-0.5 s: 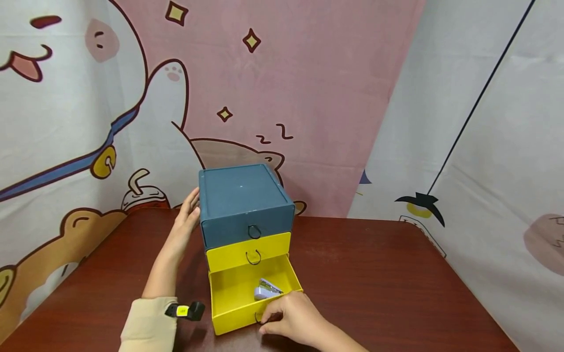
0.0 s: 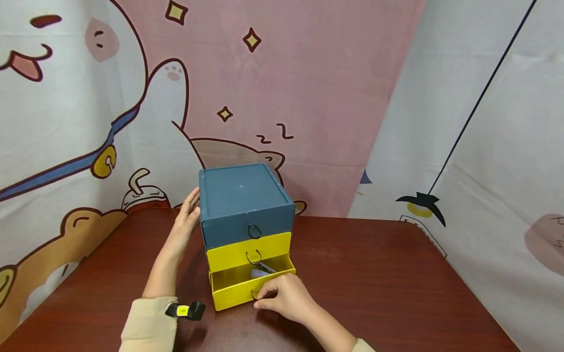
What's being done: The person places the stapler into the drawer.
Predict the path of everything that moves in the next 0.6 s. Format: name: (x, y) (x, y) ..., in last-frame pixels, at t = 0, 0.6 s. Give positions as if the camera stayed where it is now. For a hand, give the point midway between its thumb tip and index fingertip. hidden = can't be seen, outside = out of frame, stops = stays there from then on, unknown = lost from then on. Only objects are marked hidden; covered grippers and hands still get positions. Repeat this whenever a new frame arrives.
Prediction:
right hand: (261, 306) (255, 287)

